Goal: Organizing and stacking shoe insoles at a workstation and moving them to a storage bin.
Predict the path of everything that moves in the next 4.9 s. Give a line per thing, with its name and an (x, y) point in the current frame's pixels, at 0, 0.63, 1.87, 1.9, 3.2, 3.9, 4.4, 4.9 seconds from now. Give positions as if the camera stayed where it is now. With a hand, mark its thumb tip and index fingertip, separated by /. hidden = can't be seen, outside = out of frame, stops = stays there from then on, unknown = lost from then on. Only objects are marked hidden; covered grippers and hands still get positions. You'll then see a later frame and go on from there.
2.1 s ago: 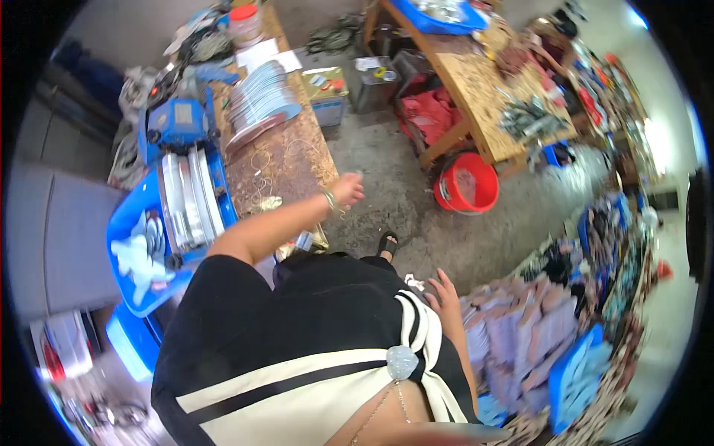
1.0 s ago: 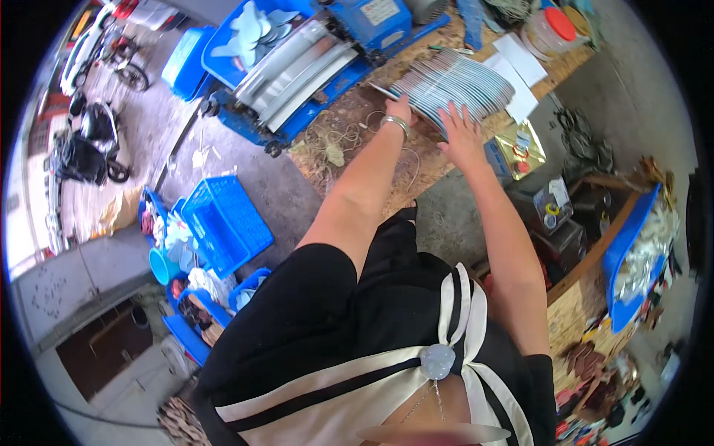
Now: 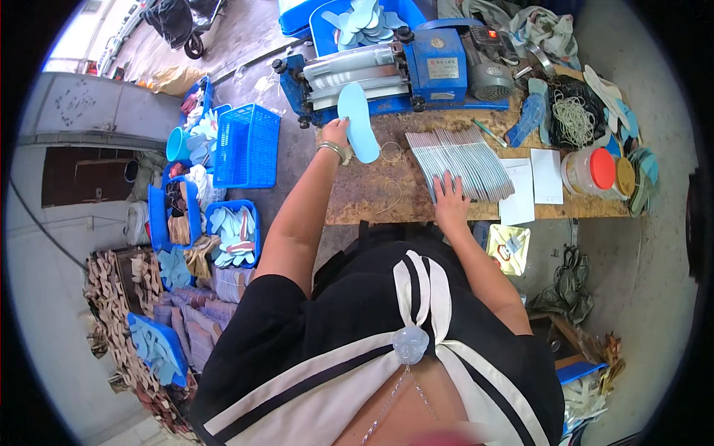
light blue insole: (357, 122) (361, 90) hidden hidden hidden hidden hidden hidden
stack of light blue insoles: hidden hidden (510, 175) (514, 180) (322, 175) (345, 155) (313, 179) (310, 190)
light blue insole: hidden hidden hidden hidden (355, 100) (348, 65) (348, 65) hidden
light blue insole: hidden hidden hidden hidden hidden (282, 137) (310, 121) (316, 108)
left hand: (346, 116)/(351, 118) (364, 115)/(350, 110) (453, 186)/(458, 157) (452, 186)/(457, 157) (328, 188)/(325, 181) (348, 168)/(356, 162) (308, 187)/(321, 183) (311, 201)/(321, 194)
right hand: (440, 201)/(438, 180) (462, 189)/(473, 165) (540, 183)/(540, 157) (545, 186)/(544, 161) (358, 130)/(371, 104) (374, 185)/(373, 182) (380, 158)/(374, 147) (370, 138)/(367, 129)

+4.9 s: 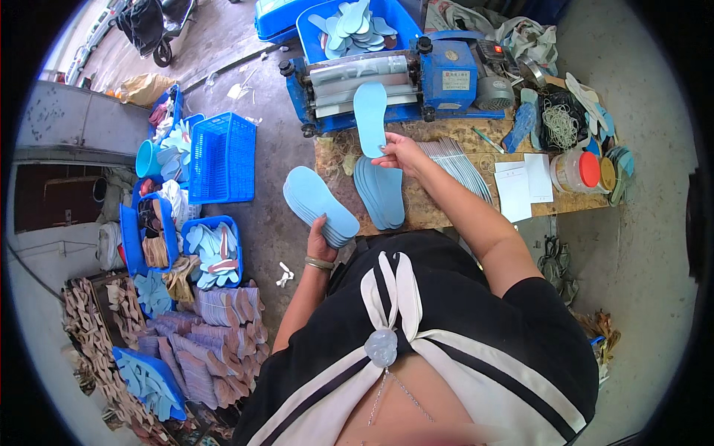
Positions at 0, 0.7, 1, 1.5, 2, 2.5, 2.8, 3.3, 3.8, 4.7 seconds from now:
stack of light blue insoles: (319, 205) (338, 188) (342, 185) (333, 197) (315, 201) (324, 193) (333, 187) (331, 197) (314, 202) (326, 183)
light blue insole: (370, 119) (366, 76) (366, 76) (366, 76) hidden hidden hidden hidden hidden hidden
light blue insole: hidden (345, 181) (375, 166) (383, 129) (366, 124) (359, 88) (359, 88) (359, 88) hidden hidden
light blue insole: hidden hidden hidden hidden hidden (341, 190) (354, 187) (376, 132) (371, 121) (366, 75)
light blue insole: hidden hidden hidden hidden hidden hidden hidden hidden (332, 204) (356, 186)
left hand: (323, 217)/(329, 208) (344, 200)/(352, 192) (348, 190)/(360, 185) (342, 208)/(341, 199) (324, 212)/(320, 201) (338, 207)/(338, 197) (350, 202)/(353, 193) (337, 205)/(340, 197) (329, 217)/(321, 205) (349, 201)/(347, 188)
right hand: (382, 148)/(376, 138) (380, 189)/(373, 183) (390, 193)/(382, 187) (391, 150)/(385, 142) (385, 147)/(379, 137) (385, 158)/(384, 150) (377, 211)/(369, 206) (388, 162)/(380, 152) (381, 148)/(374, 139) (377, 206)/(370, 203)

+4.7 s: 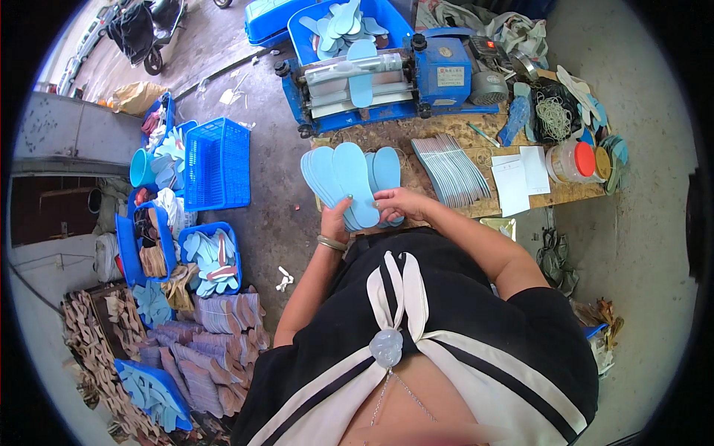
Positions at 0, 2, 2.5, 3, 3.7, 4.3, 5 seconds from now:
stack of light blue insoles: (325, 183) (324, 182) (329, 187) (319, 192) (313, 184) (326, 175) (306, 192)
light blue insole: (356, 184) (357, 72) (357, 72) hidden hidden hidden hidden
light blue insole: hidden (349, 177) (376, 134) (369, 120) (363, 87) (363, 87) hidden
light blue insole: hidden hidden hidden (328, 191) (331, 179) (354, 160) (370, 120)
left hand: (349, 200)/(346, 187) (342, 194)/(339, 185) (327, 191)/(340, 184) (327, 205)/(321, 196) (327, 197)/(320, 188) (339, 184)/(334, 176) (313, 203)/(304, 191)
right hand: (377, 204)/(370, 202) (377, 199)/(372, 200) (387, 168)/(379, 162) (378, 150)/(371, 145) (378, 149)/(375, 143) (376, 195)/(369, 193) (382, 151)/(376, 149)

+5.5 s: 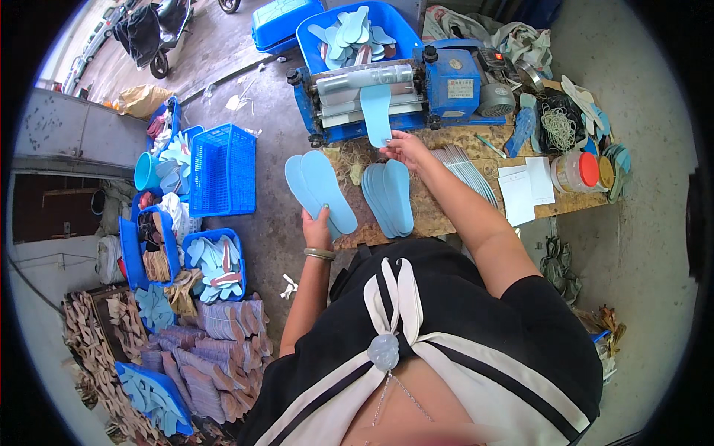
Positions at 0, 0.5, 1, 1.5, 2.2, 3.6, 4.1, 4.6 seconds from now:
stack of light blue insoles: (311, 196) (324, 185) hidden hidden hidden hidden hidden hidden
light blue insole: (376, 113) (370, 81) (370, 81) hidden hidden hidden hidden hidden
light blue insole: (328, 192) (348, 184) (371, 158) (384, 128) (375, 129) (360, 60) hidden hidden
light blue insole: hidden hidden (340, 191) (336, 203) (333, 202) (354, 187) (363, 185) (395, 183)
left hand: (326, 207)/(315, 196) (344, 200)/(334, 189) (345, 202)/(346, 191) (337, 214)/(341, 204) (333, 212)/(337, 204) (353, 199)/(355, 192) (334, 184)/(330, 181) (309, 70)/(283, 69)
right hand: (387, 141)/(383, 135) (383, 196)/(377, 194) (388, 190)/(381, 185) (395, 156)/(388, 150) (390, 157)/(383, 151) (374, 216)/(367, 214) (385, 212)/(377, 210) (408, 215)/(401, 211)

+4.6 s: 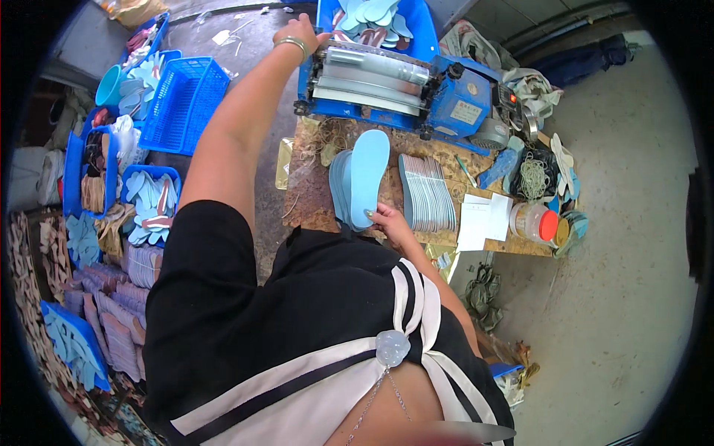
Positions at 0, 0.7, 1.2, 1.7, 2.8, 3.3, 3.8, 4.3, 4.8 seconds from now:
light blue insole: (367, 177) (372, 185) (378, 145) (378, 99) hidden hidden hidden hidden hidden
left hand: (327, 33)/(300, 21) (323, 36)/(306, 30) (323, 34)/(303, 32) (327, 35)/(304, 27) (304, 38)/(312, 30) (307, 41)/(313, 32) (325, 35)/(306, 33) (316, 38)/(306, 29) (313, 42)/(312, 27)
right hand: (370, 213)/(364, 207) (370, 220)/(365, 216) (376, 177)/(370, 172) (381, 141)/(380, 132) (379, 217)/(374, 212) (377, 216)/(373, 211) (376, 217)/(371, 212) (367, 224)/(365, 218) (376, 231)/(372, 226)

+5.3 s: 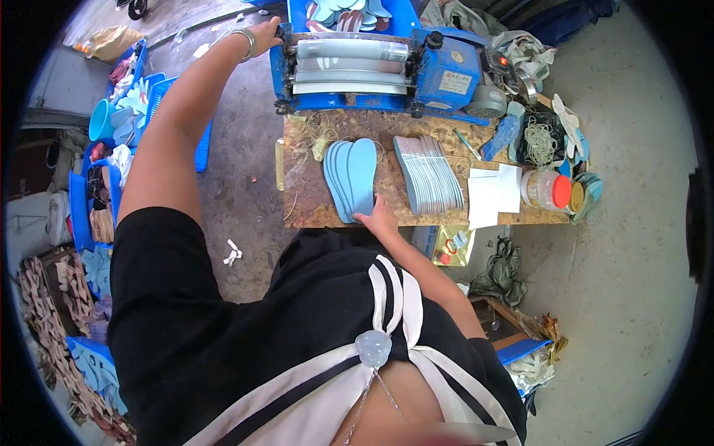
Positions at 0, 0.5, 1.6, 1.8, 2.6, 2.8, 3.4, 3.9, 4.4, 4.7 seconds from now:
small stack of light blue insoles: (346, 182) (346, 182) (353, 182) (360, 171) (321, 165) (300, 166) (303, 165) (321, 171) (296, 167) (296, 176)
light blue insole: (361, 178) (355, 171) (365, 37) (365, 37) hidden hidden hidden hidden hidden hidden
light blue insole: hidden hidden hidden (414, 211) (446, 191) (414, 128) (379, 40) (379, 40) hidden hidden
light blue insole: hidden hidden hidden hidden hidden hidden (321, 150) (355, 139) (350, 122) (350, 113)
left hand: (279, 40)/(276, 26) (296, 148)/(289, 138) (347, 179)/(349, 186) (349, 171)/(358, 174) (313, 173)/(313, 164) (293, 178)/(294, 166) (320, 175)/(315, 160) (320, 176)/(325, 164) (296, 185)/(285, 170) (295, 190)/(284, 175)
right hand: (360, 214)/(377, 196) (370, 203)/(372, 197) (355, 201)/(352, 194) (358, 191)/(351, 179) (364, 176)/(358, 164) (359, 145)/(352, 130) (352, 178)/(343, 174) (367, 182)/(358, 173) (360, 163)/(351, 153) (356, 148)/(349, 141)

